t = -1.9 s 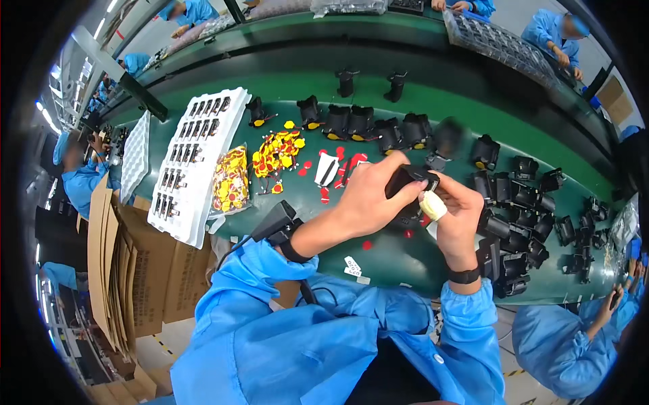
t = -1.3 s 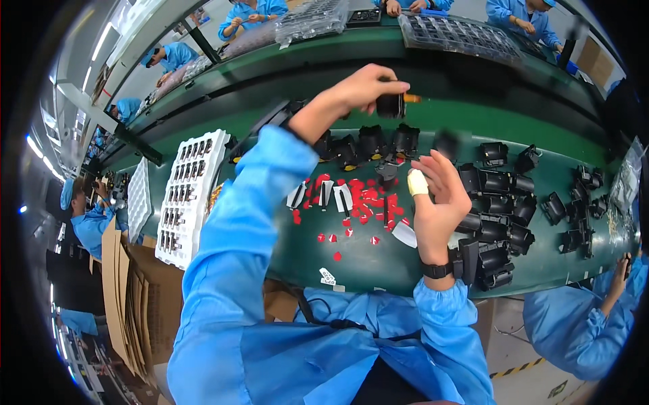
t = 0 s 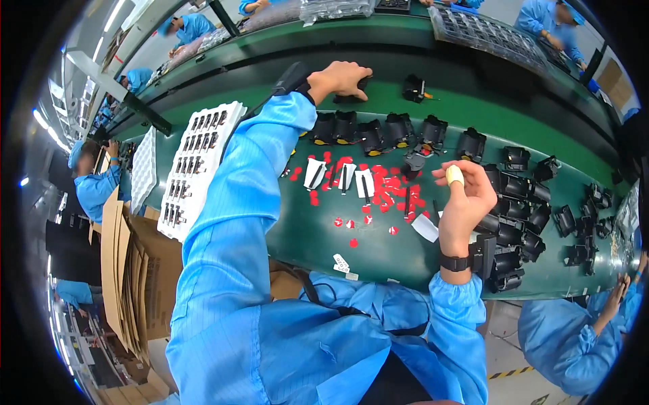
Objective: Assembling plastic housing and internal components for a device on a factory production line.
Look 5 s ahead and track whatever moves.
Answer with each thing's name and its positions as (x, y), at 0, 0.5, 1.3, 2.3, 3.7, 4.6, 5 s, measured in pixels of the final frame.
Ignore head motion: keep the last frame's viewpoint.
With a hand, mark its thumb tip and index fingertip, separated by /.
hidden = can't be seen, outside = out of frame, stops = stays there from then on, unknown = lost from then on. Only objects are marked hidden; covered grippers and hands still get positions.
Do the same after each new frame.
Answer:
black plastic housing: hidden hidden (460, 175) (430, 180) hidden hidden hidden
left hand: (364, 100)/(367, 73) (463, 189)/(460, 151) (461, 174)/(449, 146) (318, 248)/(317, 247) (394, 210)/(393, 194) (396, 175)/(405, 167) (397, 212)/(402, 194)
right hand: (453, 170)/(453, 163) (517, 192)/(521, 183) (463, 249)/(471, 234) (449, 259)/(455, 241) (395, 211)/(380, 192) (286, 145)/(285, 144) (280, 172)/(279, 168)

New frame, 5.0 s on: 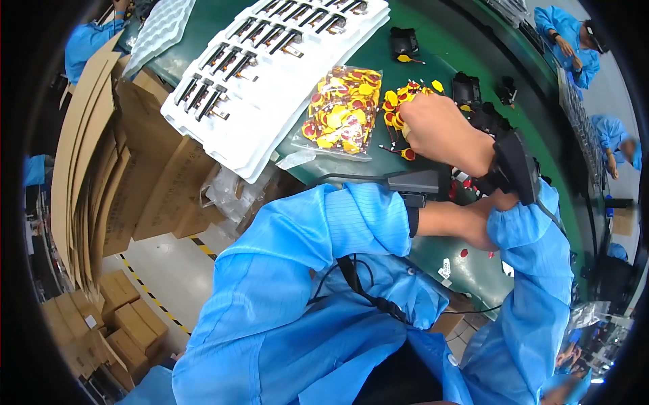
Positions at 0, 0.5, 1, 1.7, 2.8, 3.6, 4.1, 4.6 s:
black plastic housing: hidden hidden (496, 180) (499, 176) (499, 176) (513, 224) (506, 226) (522, 226)
yellow disc with wire: hidden hidden (566, 217) (515, 229) (545, 229) (519, 233) (503, 234) (513, 238)
left hand: (507, 246)/(511, 230) (476, 242)/(478, 234) (487, 207)/(490, 198) (512, 235)/(508, 233) (459, 222)/(457, 210) (507, 240)/(514, 222) (495, 236)/(506, 226) (514, 247)/(518, 234)
right hand: (418, 128)/(415, 122) (410, 123)/(410, 116) (563, 230)/(558, 223) (516, 239)/(511, 239) (548, 241)/(540, 240) (522, 242)/(516, 239) (507, 243)/(509, 241) (513, 241)/(533, 209)

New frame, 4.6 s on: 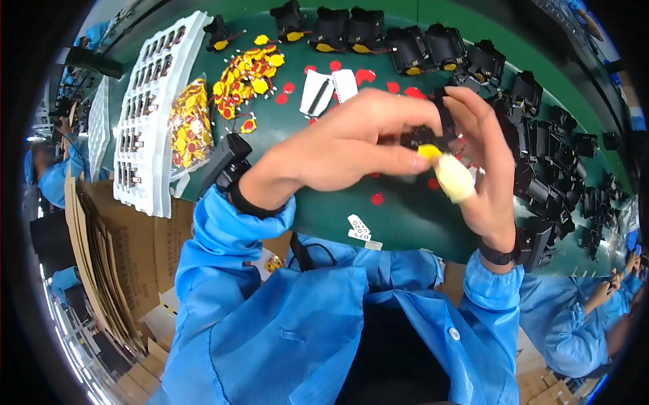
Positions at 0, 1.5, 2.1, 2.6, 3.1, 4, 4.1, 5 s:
black plastic housing: (434, 127) (342, 69) (302, 56) (260, 25) stops
black plastic housing: (610, 142) (610, 142) (610, 142) (610, 142) (610, 142) (610, 142) (610, 142) (596, 122)
left hand: (427, 168)/(435, 142) (345, 106)/(355, 85) (305, 88)/(307, 70) (258, 38)/(265, 28) (241, 41)/(241, 30) (311, 177)/(309, 179) (308, 178)/(306, 179) (310, 193)/(304, 198)
right hand: (434, 158)/(455, 90) (490, 142)/(500, 120) (533, 135)/(533, 120) (521, 254)/(517, 244) (564, 304)/(565, 289) (571, 282)/(574, 271) (571, 279)/(573, 269) (594, 120)/(596, 118)

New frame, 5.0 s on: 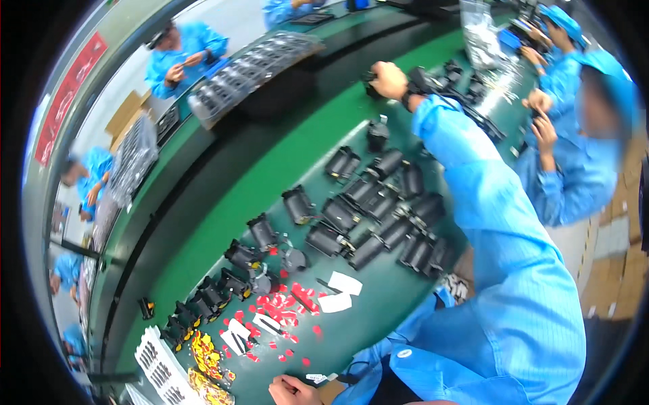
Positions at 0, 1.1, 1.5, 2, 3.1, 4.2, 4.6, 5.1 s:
black plastic housing: (373, 83) (389, 125) stops
left hand: (286, 376)/(287, 380) (357, 325)/(356, 325) (373, 325)/(369, 334) (362, 338)/(357, 348) (345, 341)/(345, 340) (219, 383)/(208, 387) (239, 373)/(231, 375) (234, 368)/(228, 372)
right hand: (372, 82)/(373, 76) (467, 184)/(470, 184) (471, 183)/(474, 183) (470, 182)/(473, 181) (475, 182)/(477, 182) (377, 308)/(370, 307) (369, 310)/(367, 308) (372, 324)/(364, 320)

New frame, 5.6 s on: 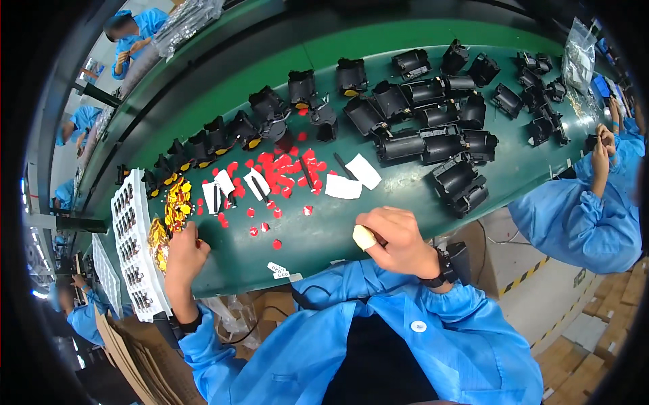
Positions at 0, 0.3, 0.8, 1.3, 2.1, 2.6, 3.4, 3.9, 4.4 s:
yellow disc with wire: (219, 236) (226, 239) (353, 235) (350, 239) (356, 238) (396, 211) (372, 215) (330, 194) (330, 203)
black plastic housing: (278, 134) (278, 134) (278, 134) (278, 134) (278, 134) (278, 134) (289, 152) (316, 186) (311, 182)
left hand: (200, 242)/(194, 239) (226, 241)/(222, 231) (347, 242)/(342, 226) (335, 251)/(344, 247) (350, 256)/(356, 246) (301, 201)/(293, 203) (304, 165)/(296, 165) (327, 206)/(321, 187) (325, 219)/(324, 201)
right hand: (361, 234)/(362, 226) (357, 234)/(358, 223) (360, 248)/(356, 244) (358, 244)/(355, 248) (364, 238)/(357, 239) (407, 207)/(393, 218) (379, 219)/(371, 212) (336, 197)/(342, 189) (331, 207)/(325, 147)

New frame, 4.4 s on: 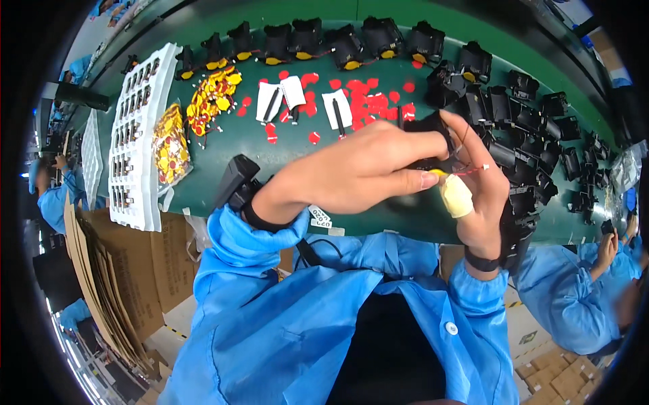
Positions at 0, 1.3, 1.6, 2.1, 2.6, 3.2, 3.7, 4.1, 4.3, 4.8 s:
yellow disc with wire: (437, 174) (408, 75) stops
black plastic housing: (431, 142) (403, 84) stops
yellow disc with wire: hidden hidden hidden hidden (421, 174) (437, 198) (430, 197) (426, 201) (413, 204) (483, 195)
left hand: (433, 190)/(433, 168) (213, 113)/(204, 107) (213, 114)/(210, 111) (231, 116)/(241, 125) (400, 170)/(391, 167) (431, 189)/(425, 210) (422, 200)/(416, 207) (423, 216)/(424, 210) (405, 216)/(413, 210) (367, 143)/(363, 136)
right hand: (443, 180)/(453, 115) (487, 168)/(483, 145) (476, 182)/(474, 167) (419, 191)/(411, 175) (432, 178)/(411, 171) (440, 207)/(434, 188) (437, 206)/(432, 191) (428, 208)/(418, 203) (422, 204)/(408, 205) (493, 201)/(477, 198)

